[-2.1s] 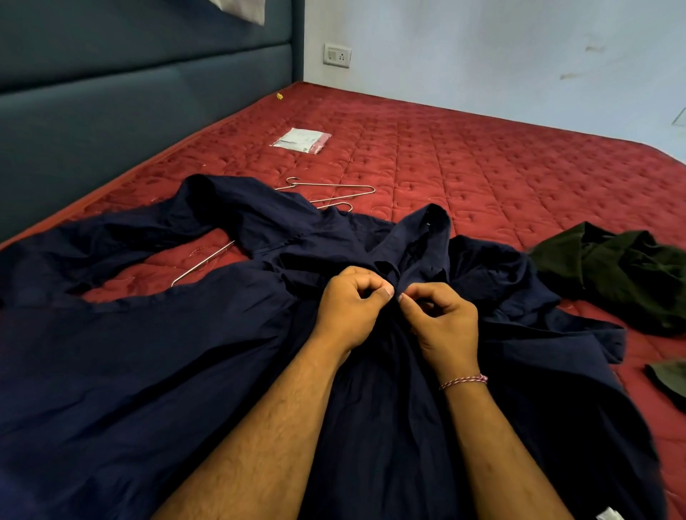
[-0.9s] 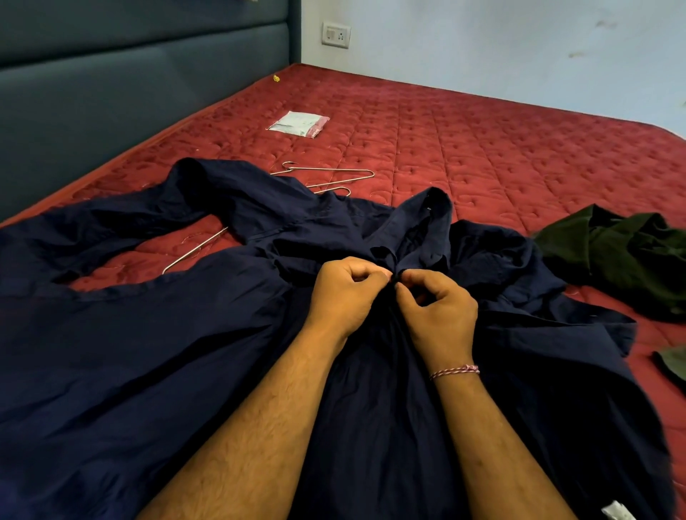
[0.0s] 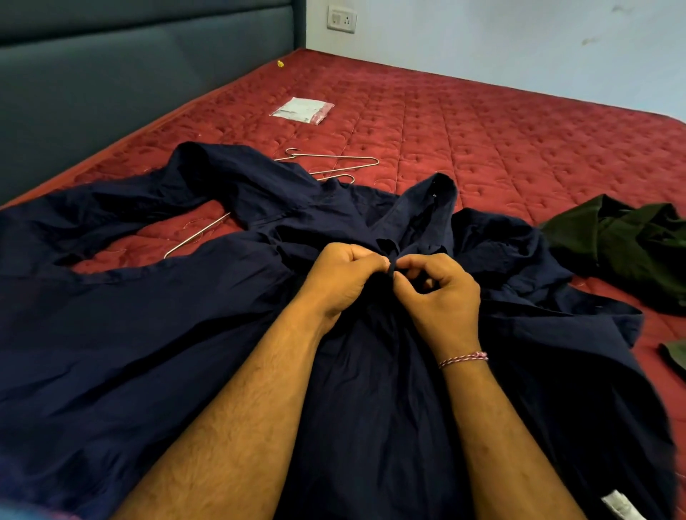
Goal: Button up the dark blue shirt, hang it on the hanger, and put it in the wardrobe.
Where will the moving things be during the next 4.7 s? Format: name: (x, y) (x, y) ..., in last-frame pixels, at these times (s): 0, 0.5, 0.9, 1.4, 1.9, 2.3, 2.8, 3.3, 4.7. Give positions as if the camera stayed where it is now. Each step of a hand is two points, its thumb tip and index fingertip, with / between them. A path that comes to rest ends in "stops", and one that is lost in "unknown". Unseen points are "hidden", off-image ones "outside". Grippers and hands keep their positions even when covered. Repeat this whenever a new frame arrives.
dark blue shirt: (375, 332) (374, 333) (366, 325) (374, 322) (348, 344) (347, 369) (357, 354) (348, 350) (343, 342)
left hand: (386, 267)/(390, 274) (385, 264)/(387, 269) (340, 252)/(353, 238) (354, 202)/(355, 195) (351, 419)/(371, 375) (348, 412)/(339, 407) (371, 396)/(369, 410) (384, 405)/(385, 413) (372, 389)/(367, 409)
right hand: (396, 276)/(396, 265) (403, 270)/(404, 269) (409, 296)/(413, 282) (472, 233)/(485, 242) (407, 419)/(414, 423) (415, 437)/(427, 447) (418, 426)/(414, 418) (419, 431)/(404, 408) (387, 410)/(399, 426)

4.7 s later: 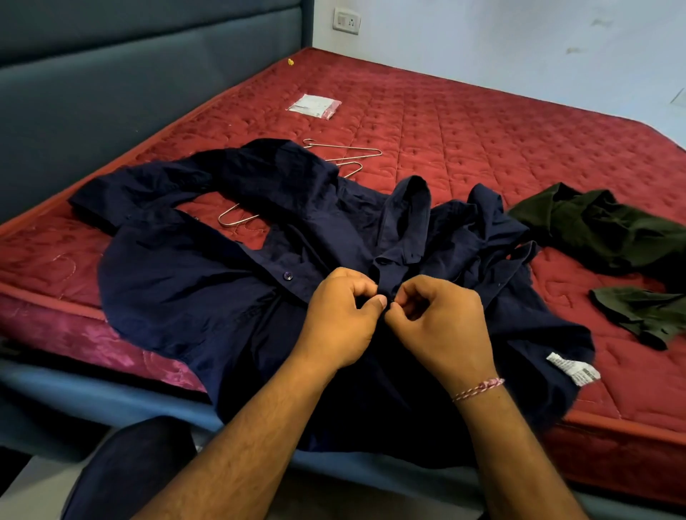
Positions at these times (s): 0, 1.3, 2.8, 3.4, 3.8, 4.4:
dark blue shirt: (364, 263) (366, 287) (372, 268) (366, 267) (362, 267) (380, 262)
left hand: (383, 296)/(380, 306) (340, 280)/(341, 280) (390, 306)/(390, 309) (382, 305)/(396, 315) (379, 299)/(386, 306) (389, 299)/(389, 294)
right hand: (393, 304)/(401, 309) (457, 319)/(463, 326) (418, 322)/(404, 314) (390, 307)/(389, 295) (391, 308)/(394, 298) (393, 304)/(401, 307)

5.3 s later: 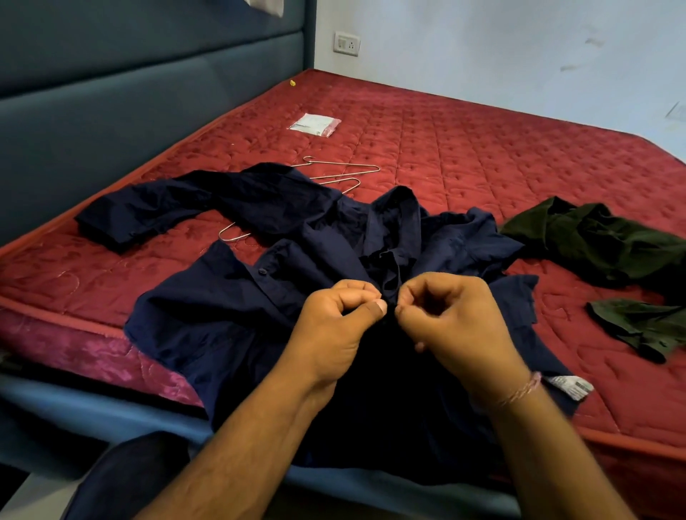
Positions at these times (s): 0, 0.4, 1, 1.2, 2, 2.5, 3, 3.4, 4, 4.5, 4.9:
dark blue shirt: (364, 270) (366, 294) (370, 275) (398, 204) (379, 288) (376, 293) (377, 293) (376, 295) (376, 294) (376, 298) (377, 305)
left hand: (383, 304)/(391, 315) (352, 302)/(356, 297) (330, 206)/(333, 205) (379, 52)/(377, 55) (382, 359)/(379, 361) (382, 354)/(378, 353) (382, 362)/(389, 367) (381, 352)/(385, 362) (391, 366)/(384, 371) (371, 366)/(369, 369) (358, 439)/(356, 386)
right hand: (399, 311)/(403, 316) (399, 363)/(408, 345) (483, 237)/(491, 245) (522, 81)/(526, 88) (403, 377)/(397, 364) (403, 364)/(398, 356) (389, 368)/(387, 359) (384, 370)/(387, 354) (400, 366)/(406, 373) (392, 380)/(400, 389) (367, 466)/(383, 385)

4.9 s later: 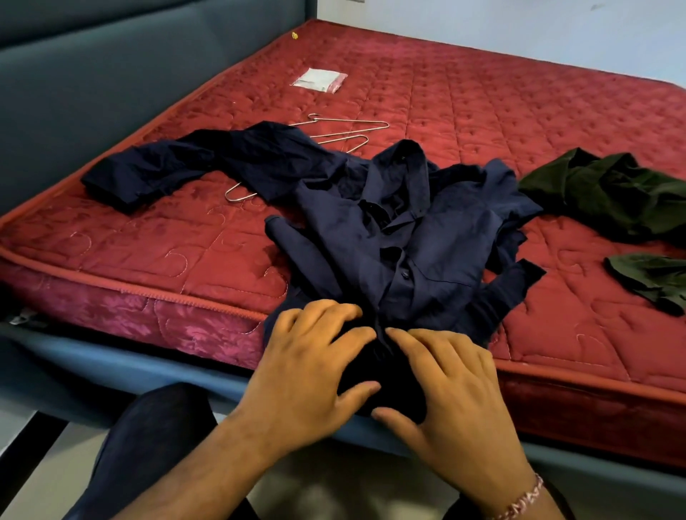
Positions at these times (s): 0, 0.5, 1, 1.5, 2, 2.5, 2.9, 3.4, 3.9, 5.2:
dark blue shirt: (386, 257) (397, 243) (403, 224) (408, 150) (387, 206) (390, 210) (389, 210) (386, 214) (384, 216) (381, 223)
left hand: (368, 385)/(366, 337) (354, 265)/(365, 260) (325, 170)/(327, 170) (400, 52)/(396, 71) (379, 258)/(381, 261) (381, 262)/(376, 267) (388, 266)/(386, 274) (386, 269)/(379, 280) (373, 275)/(378, 283) (376, 272)/(375, 289)
right hand: (377, 409)/(393, 335) (374, 368)/(388, 329) (499, 190)/(493, 201) (475, 105)/(482, 113) (406, 273)/(400, 266) (412, 284)/(408, 274) (406, 286)/(402, 275) (413, 286)/(398, 278) (385, 284)/(393, 273) (382, 285)/(382, 272)

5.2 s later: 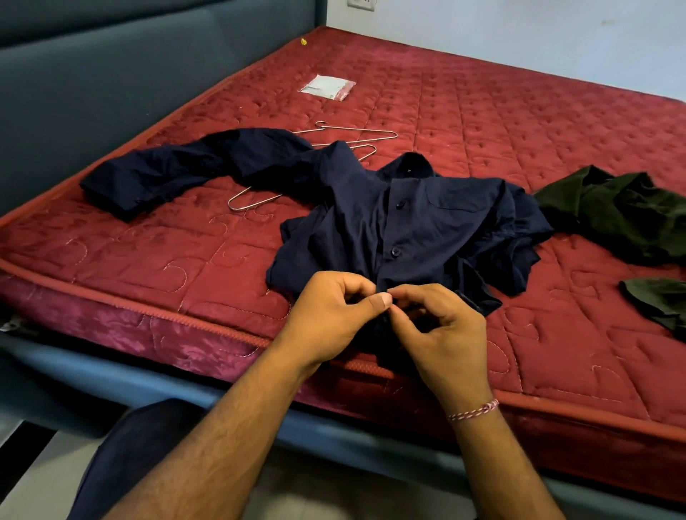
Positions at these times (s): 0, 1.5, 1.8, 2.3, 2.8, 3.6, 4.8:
dark blue shirt: (391, 241) (398, 262) (379, 281) (369, 280) stops
left hand: (385, 293)/(382, 310) (330, 335)/(309, 346) (346, 388)/(339, 402) (356, 407)/(346, 402) (348, 402)/(343, 400) (346, 397)/(333, 406) (330, 376)/(335, 381)
right hand: (390, 306)/(391, 293) (426, 407)/(428, 408) (366, 457)/(367, 447) (361, 432)/(366, 408) (366, 414)/(365, 404) (352, 400)/(352, 384) (343, 393)/(349, 391)

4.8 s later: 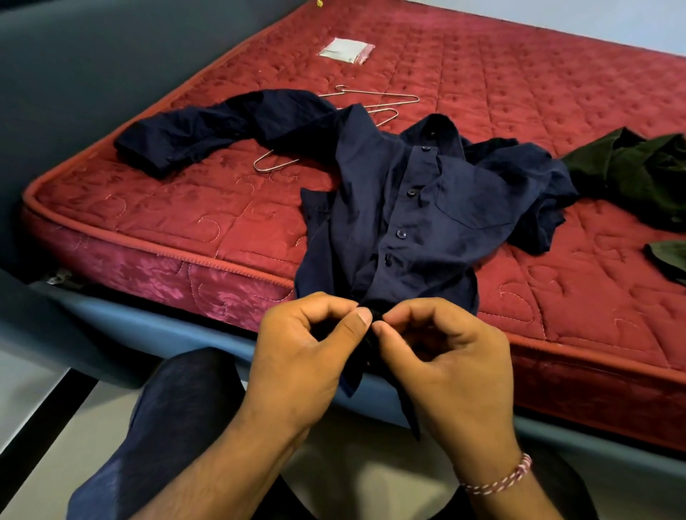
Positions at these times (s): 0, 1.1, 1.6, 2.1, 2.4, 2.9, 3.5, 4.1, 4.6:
dark blue shirt: (405, 225) (406, 228) (409, 222) (407, 234) (391, 236) (375, 232) (397, 200) (422, 199) (419, 193)
wire hanger: (371, 111) (371, 111) (371, 111) (371, 111) (371, 111) (340, 119) outside outside (456, 17)
left hand: (367, 311)/(370, 317) (333, 242)/(332, 229) (376, 196)/(372, 199) (402, 202)/(403, 186) (371, 206)/(361, 213) (303, 143)/(296, 141) outside outside (396, 8)/(396, 19)
right hand: (378, 327)/(385, 323) (430, 284)/(438, 281) (463, 247)/(443, 250) (451, 163)/(449, 158) (439, 169)/(438, 156) (437, 185)/(433, 156) (479, 128)/(487, 82) (563, 91)/(547, 43) (550, 65)/(528, 2)

